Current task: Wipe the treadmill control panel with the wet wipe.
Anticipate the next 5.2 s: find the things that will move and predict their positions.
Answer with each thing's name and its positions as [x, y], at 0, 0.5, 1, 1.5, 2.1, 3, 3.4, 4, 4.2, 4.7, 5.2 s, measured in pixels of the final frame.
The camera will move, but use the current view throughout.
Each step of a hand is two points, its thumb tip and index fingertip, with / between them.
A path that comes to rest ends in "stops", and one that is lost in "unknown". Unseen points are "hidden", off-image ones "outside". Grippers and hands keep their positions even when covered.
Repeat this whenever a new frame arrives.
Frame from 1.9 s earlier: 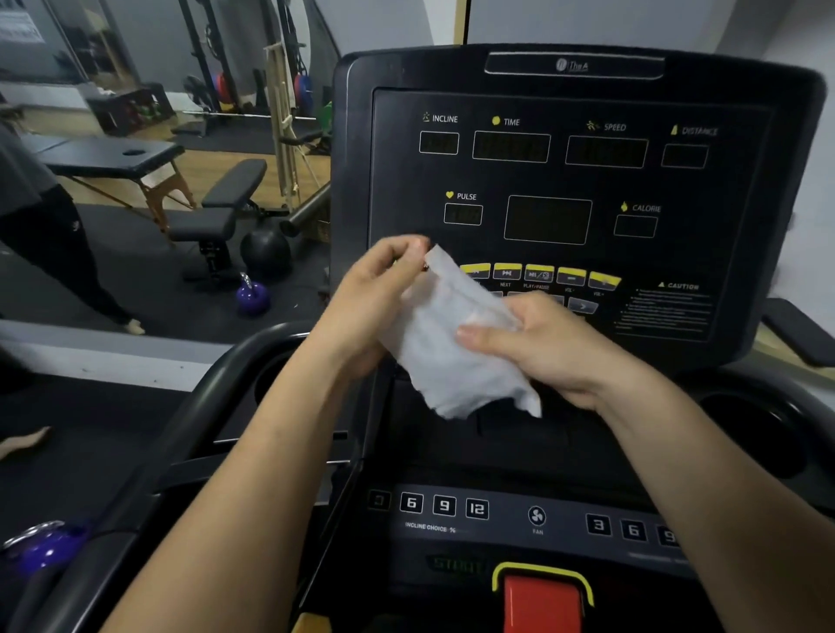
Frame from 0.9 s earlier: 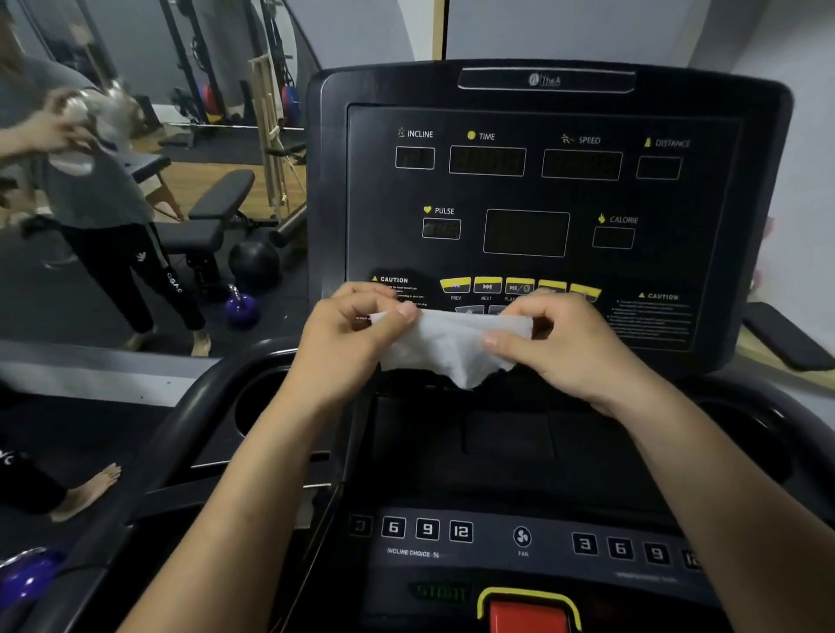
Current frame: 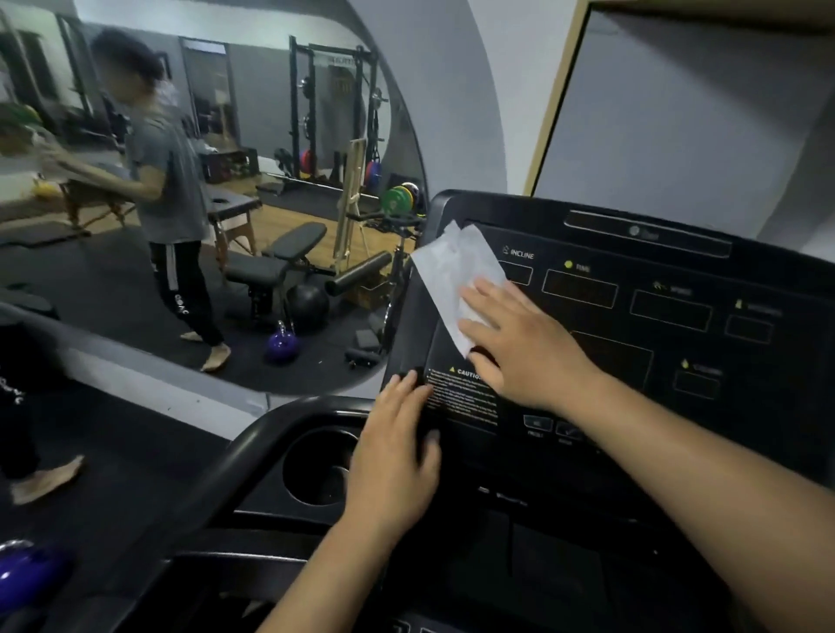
white wet wipe: [462, 283] [434, 350] [422, 326] [459, 228] [523, 202] [490, 409] [749, 307] [659, 243] [537, 210] [578, 227] [593, 259]
left hand: [435, 433]/[431, 383] [445, 438]/[438, 386] [362, 408]/[374, 394] [384, 427]/[391, 412] [448, 422]/[441, 379] [454, 440]/[448, 377] [500, 422]/[507, 375] [513, 401]/[517, 350] [510, 401]/[516, 349] [508, 403]/[516, 350] [509, 407]/[515, 351]
right hand: [476, 351]/[475, 331] [450, 421]/[425, 376] [427, 419]/[411, 352] [440, 296]/[436, 244] [502, 247]/[502, 194] [494, 490]/[481, 425] [624, 342]/[656, 301] [570, 280]/[598, 231] [481, 262]/[497, 206] [554, 248]/[570, 193] [581, 202]/[595, 216]

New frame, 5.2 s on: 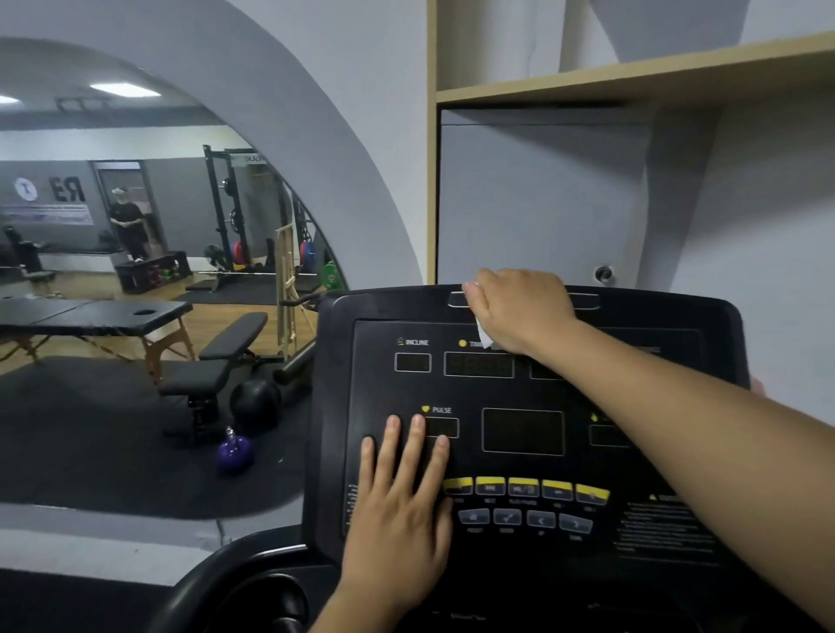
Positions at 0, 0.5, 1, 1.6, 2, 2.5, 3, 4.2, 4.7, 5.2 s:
white wet wipe: [487, 332] [331, 310] [596, 301] [555, 300] [374, 297] [322, 453] [357, 326] [667, 319] [687, 347] [696, 426]
left hand: [443, 505]/[437, 440] [439, 505]/[436, 439] [443, 468]/[431, 426] [431, 463]/[426, 433] [351, 504]/[353, 481] [286, 510]/[296, 492] [290, 525]/[301, 522] [458, 462]/[440, 412] [458, 461]/[437, 411] [456, 459]/[435, 408]
right hand: [459, 283]/[479, 289] [315, 321]/[336, 299] [589, 293]/[607, 303] [498, 324]/[521, 279] [324, 327]/[346, 289] [324, 543]/[305, 490] [349, 384]/[332, 337] [626, 352]/[662, 303] [620, 364]/[666, 318] [632, 446]/[685, 405]

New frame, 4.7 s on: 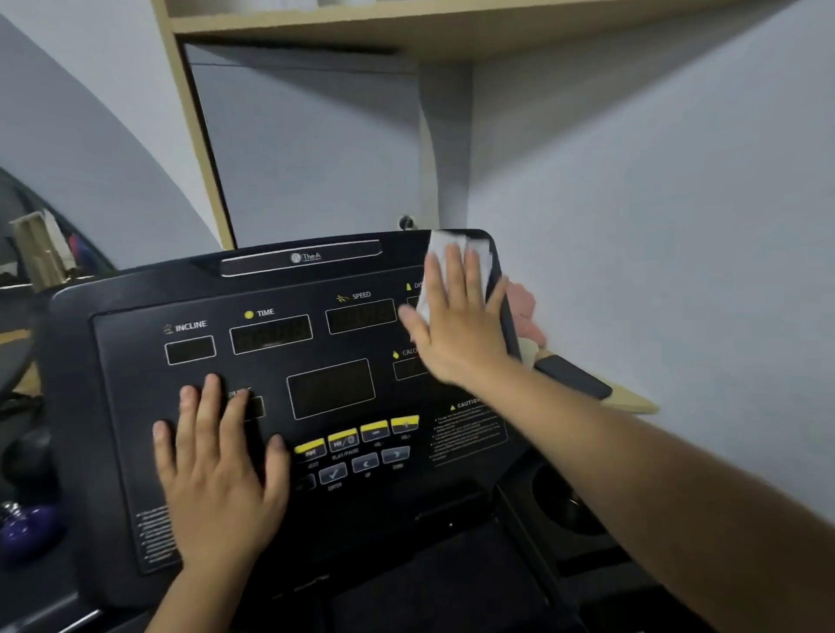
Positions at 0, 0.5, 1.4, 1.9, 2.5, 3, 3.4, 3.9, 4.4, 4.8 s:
white wet wipe: [455, 274] [471, 339] [299, 289] [68, 329] [134, 410] [178, 495] [181, 499] [89, 437] [128, 552] [122, 544]
left hand: [270, 438]/[237, 395] [268, 438]/[234, 392] [260, 442]/[240, 399] [106, 576]/[108, 545] [158, 579]/[93, 568] [165, 581]/[84, 561] [150, 589]/[71, 565] [93, 602]/[25, 576] [129, 565]/[124, 553] [88, 542]/[93, 537]
right hand: [407, 300]/[438, 252] [427, 371]/[464, 324] [219, 319]/[232, 244] outside [95, 481]/[53, 433] [145, 583]/[79, 556] [245, 523]/[198, 522] [152, 507]/[68, 490] [167, 563]/[145, 570] [90, 475]/[82, 482]

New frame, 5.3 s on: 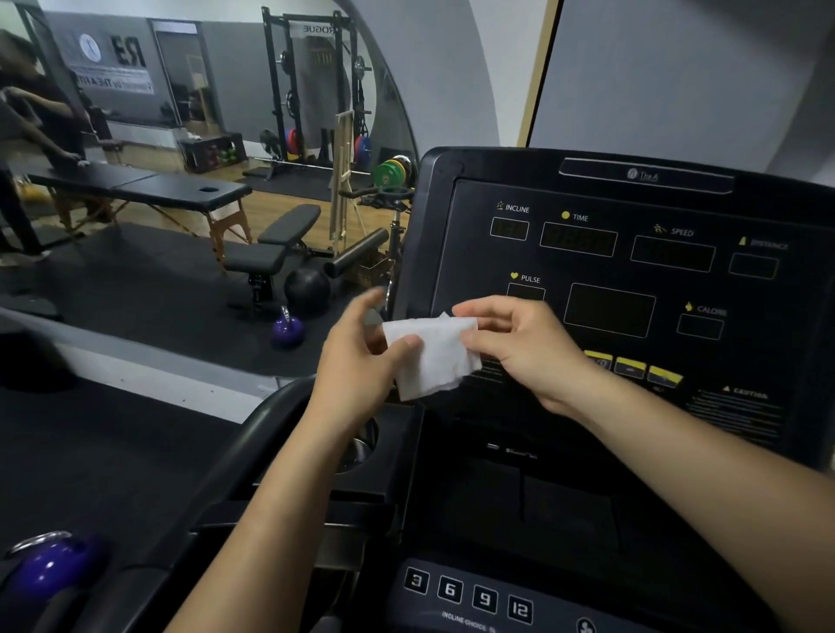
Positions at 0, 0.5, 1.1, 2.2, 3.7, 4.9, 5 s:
white wet wipe: [432, 354] [432, 346] [447, 168] [509, 392] [730, 337] [574, 187] [522, 181]
left hand: [414, 337]/[393, 301] [417, 339]/[411, 348] [396, 349]/[388, 336] [430, 379]/[436, 348] [570, 475]/[573, 483] [578, 496]/[587, 460] [568, 482]/[582, 442]
right hand: [463, 340]/[454, 309] [455, 295]/[442, 283] [437, 215]/[448, 172] [523, 456]/[524, 403] [692, 380]/[714, 338] [558, 230]/[568, 181] [494, 251]/[495, 199]

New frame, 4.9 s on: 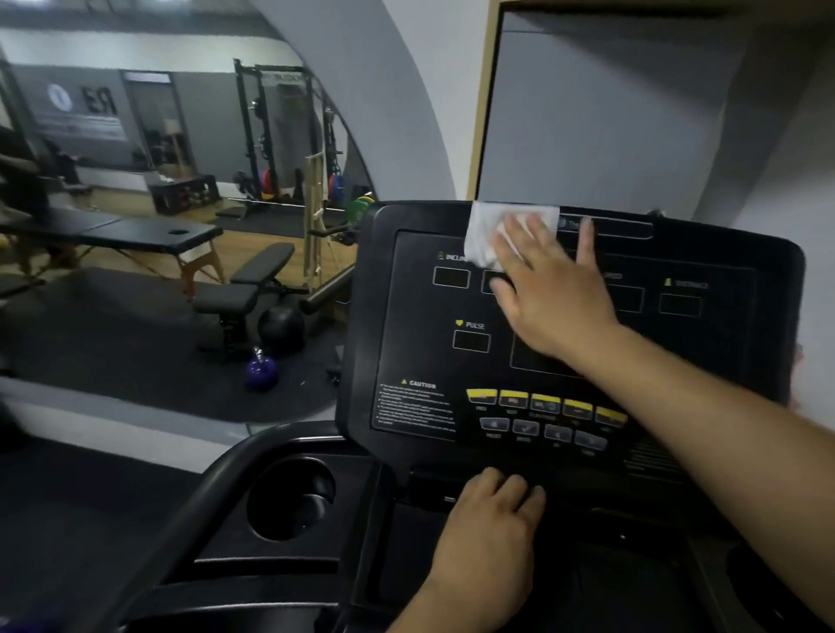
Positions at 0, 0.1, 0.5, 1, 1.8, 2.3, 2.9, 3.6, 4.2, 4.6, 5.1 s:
white wet wipe: [510, 236] [461, 232] [375, 254] [375, 344] [639, 218] [421, 243] [750, 357] [771, 478] [709, 556] outside [558, 585]
left hand: [534, 550]/[545, 508] [524, 535]/[537, 489] [379, 486]/[387, 441] [363, 396]/[352, 354] [421, 340]/[412, 303] [417, 344]/[411, 304] [415, 338]/[408, 306] [433, 442]/[427, 417] [419, 475]/[418, 460] [518, 532]/[528, 515] [548, 574]/[557, 553]
right hand: [498, 278]/[505, 230] [438, 300]/[438, 249] [388, 296]/[377, 249] [393, 398]/[380, 352] [617, 233]/[639, 216] [424, 286]/[430, 239] [700, 412]/[733, 375] [776, 528]/[772, 494] [744, 602]/[718, 598] outside [588, 590]/[568, 591]

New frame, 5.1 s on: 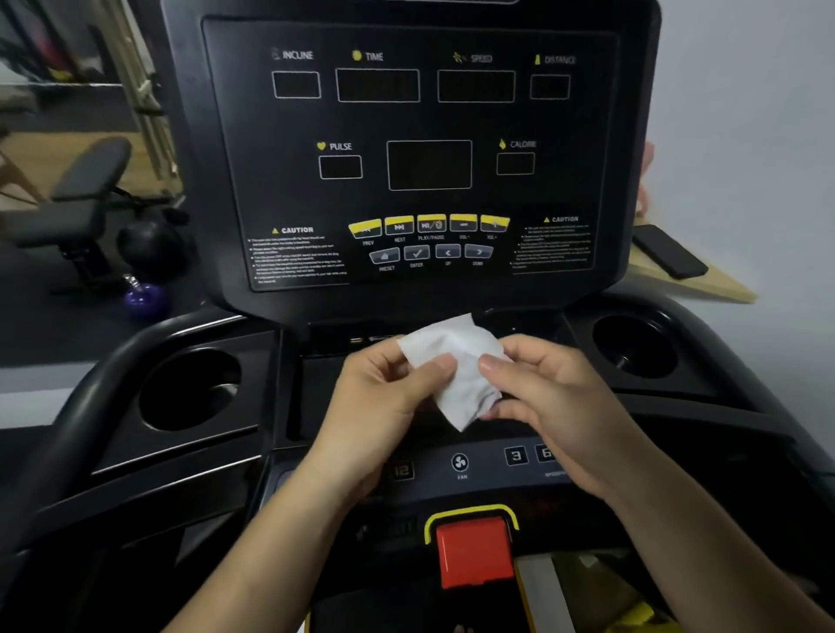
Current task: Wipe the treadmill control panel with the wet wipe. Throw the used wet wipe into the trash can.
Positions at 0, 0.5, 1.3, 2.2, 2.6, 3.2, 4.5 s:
white wet wipe: [455, 368] [424, 353] [428, 353] outside hidden hidden outside
left hand: [446, 363]/[453, 345] [409, 379]/[393, 315] [413, 348]/[412, 344] outside unknown
right hand: [479, 362]/[464, 370] [442, 343]/[450, 321] [444, 348]/[434, 340] outside unknown

